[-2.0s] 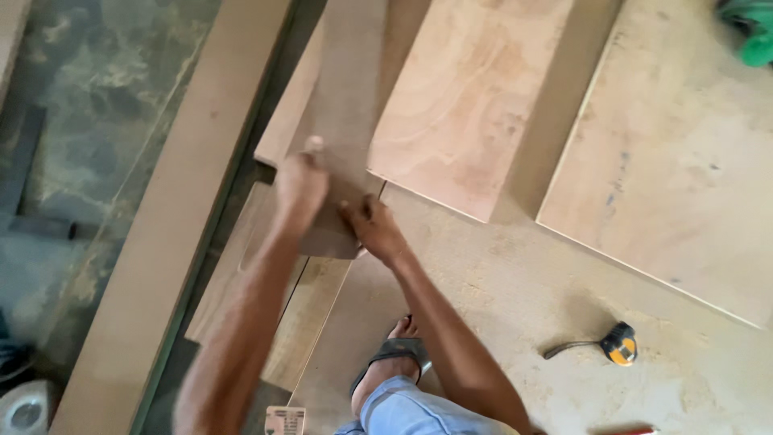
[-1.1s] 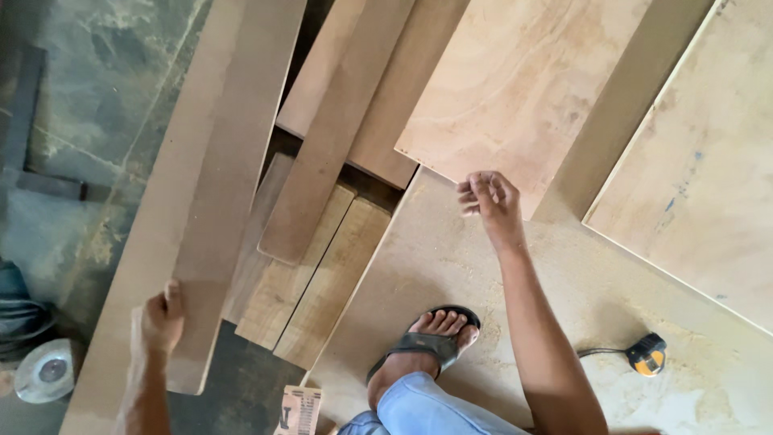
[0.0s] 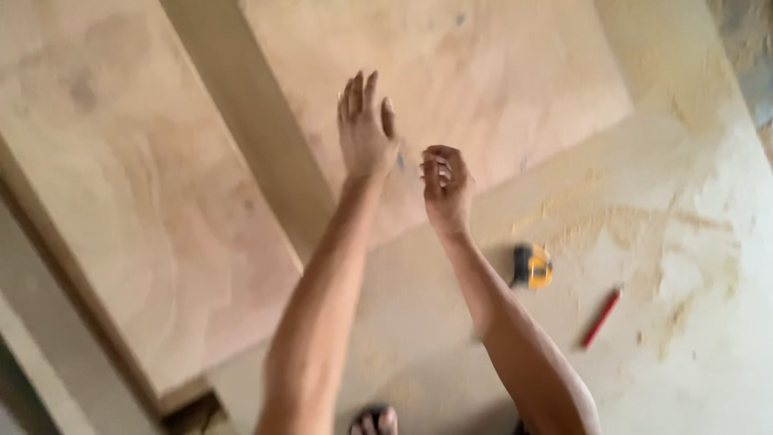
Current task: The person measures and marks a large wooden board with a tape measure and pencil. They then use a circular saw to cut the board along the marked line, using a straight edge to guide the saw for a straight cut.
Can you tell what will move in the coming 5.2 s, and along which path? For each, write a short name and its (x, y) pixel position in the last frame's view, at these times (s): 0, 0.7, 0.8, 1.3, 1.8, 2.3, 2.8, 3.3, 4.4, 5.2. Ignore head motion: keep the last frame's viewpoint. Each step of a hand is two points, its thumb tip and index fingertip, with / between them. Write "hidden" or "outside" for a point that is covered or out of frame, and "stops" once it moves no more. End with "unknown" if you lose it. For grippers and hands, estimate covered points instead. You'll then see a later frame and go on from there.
narrow plywood board: (139, 187) (139, 187) (139, 187) (139, 187) (139, 187) (139, 187) (139, 187) (195, 225) (250, 201) (229, 225)
left hand: (383, 107)/(368, 77) (414, 85)/(382, 52) (416, 81)/(386, 51) (420, 88)/(395, 53) (381, 160)/(358, 136) (383, 210)/(331, 215) (223, 260)/(179, 267) (174, 275)/(122, 312) (227, 277)/(188, 291) (340, 251)/(296, 238)
right hand: (427, 157)/(425, 152) outside outside outside outside (569, 157)/(594, 128) (516, 117)/(536, 81) (506, 111)/(526, 82) (330, 329)/(294, 302) (491, 197)/(510, 149)

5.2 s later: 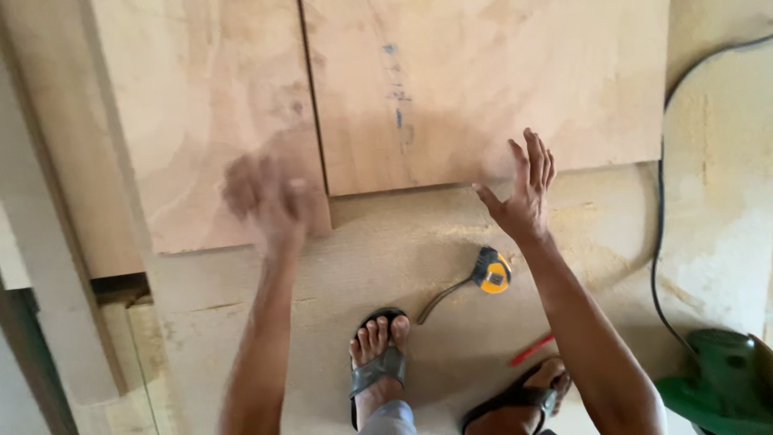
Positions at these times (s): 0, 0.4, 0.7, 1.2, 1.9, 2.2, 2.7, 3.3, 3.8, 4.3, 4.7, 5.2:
large plywood board with blue marks: (489, 79) (489, 79) (489, 79) (490, 73) (517, 42) (501, 57) (389, 100) (316, 86) (294, 65) (290, 61) (302, 78) (307, 100)
narrow plywood board: (211, 115) (222, 93) (205, 86) (170, 78) (170, 78) (170, 78) (170, 78) (170, 78) hidden hidden hidden hidden
left hand: (299, 175)/(259, 145) (271, 151)/(240, 133) (264, 135)/(228, 114) (369, 159)/(328, 127) (377, 133)/(349, 132) (300, 122)/(296, 155) (211, 203)/(216, 234) (139, 179)/(153, 212) (205, 253)/(157, 206) (212, 232)/(167, 185) (211, 228)/(157, 172) (205, 218)/(155, 164)
right hand: (472, 179)/(511, 135) (410, 163)/(431, 125) (431, 166)/(455, 129) (602, 116)/(645, 97) (656, 92)/(685, 98) (679, 117)/(701, 106) (585, 177)/(588, 215) (531, 151)/(533, 188) (506, 132)/(514, 157) (508, 113)/(523, 133) (505, 104)/(526, 107) (502, 98)/(536, 94)

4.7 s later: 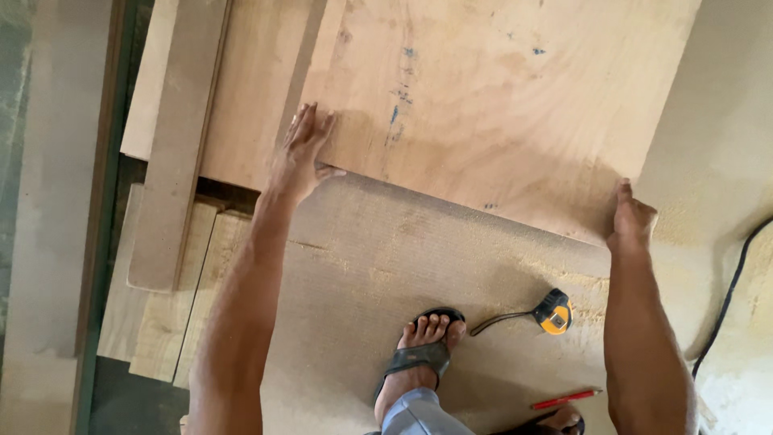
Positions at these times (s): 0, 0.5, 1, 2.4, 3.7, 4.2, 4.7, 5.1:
large plywood board with blue marks: (495, 91) (489, 110) (480, 132) (488, 103) stops
yellow and black tape measure: (553, 312) (553, 312) (553, 312) (553, 312) (519, 255) (537, 200) (564, 182) (549, 196)
red pencil: (565, 399) (565, 399) (565, 399) (565, 399) (544, 257) (547, 180) (594, 165) (564, 186)
left hand: (342, 177)/(333, 112) (340, 167)/(333, 106) (339, 163)/(332, 112) (325, 159)/(324, 120) (512, 244)/(510, 257) (512, 198)/(505, 194) (305, 108)/(298, 121) (348, 58)/(339, 68)
right hand: (623, 180)/(632, 191) (622, 174)/(646, 184) (626, 170)/(630, 193) (638, 274)/(644, 283) (505, 268)/(527, 264) (522, 211)/(544, 197) (554, 183)/(587, 172) (542, 192)/(543, 181)

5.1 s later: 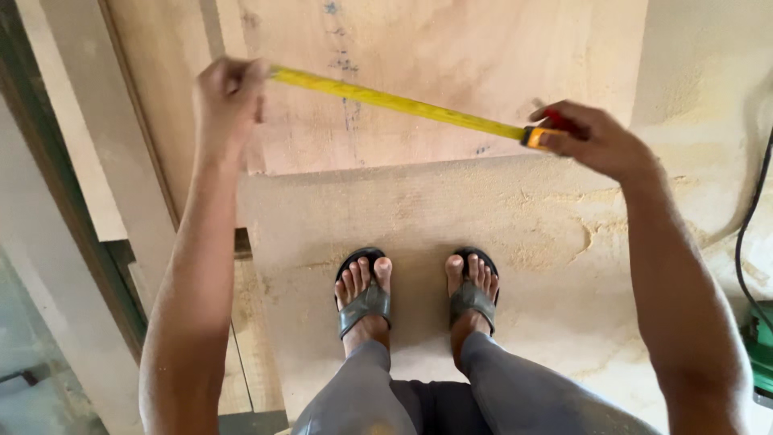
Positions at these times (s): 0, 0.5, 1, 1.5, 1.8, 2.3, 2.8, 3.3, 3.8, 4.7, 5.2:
yellow and black tape measure: (546, 139) (599, 56) (626, 82) (504, 98) (409, 148) (483, 111) (518, 111) (674, 94) (660, 92) (661, 78) (661, 78)
red pencil: (560, 120) (627, 3) (655, 36) (524, 69) (411, 134) (490, 87) (534, 81) (706, 57) (687, 50) (475, 88) (486, 90)
left hand: (270, 69)/(266, 82) (392, 107)/(389, 73) (385, 90)/(391, 67) (449, 137)/(467, 127) (380, 150)/(383, 147) (257, 132)/(263, 141) (261, 124)/(253, 132) (367, 141)/(357, 117) (410, 147)/(399, 115) (410, 149)/(405, 113) (406, 150)/(407, 114)
right hand: (537, 137)/(535, 119) (612, 28)/(599, 26) (652, 51)/(628, 45) (506, 83)/(513, 81) (405, 150)/(408, 136) (471, 114)/(493, 83) (518, 107)/(544, 75) (675, 91)/(707, 60) (664, 77)/(683, 53) (472, 72)/(456, 51) (453, 94)/(444, 98)

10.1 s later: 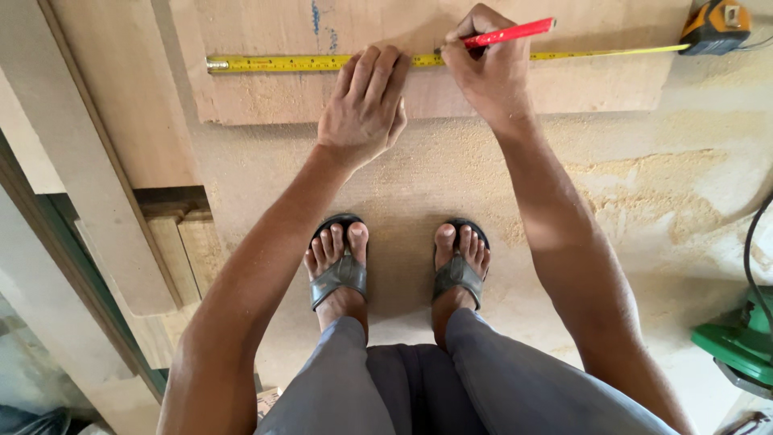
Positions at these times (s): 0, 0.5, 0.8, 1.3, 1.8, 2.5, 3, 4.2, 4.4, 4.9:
yellow and black tape measure: (715, 28) (715, 28) (743, 16) outside hidden outside outside hidden hidden hidden
red pencil: (504, 34) (538, 38) (684, 26) outside hidden outside hidden outside hidden outside
left hand: (400, 98)/(400, 53) (399, 96)/(402, 53) (405, 74)/(405, 59) outside unknown
right hand: (455, 32)/(457, 39) (504, 12)/(495, 2) (690, 2)/outside outside unknown

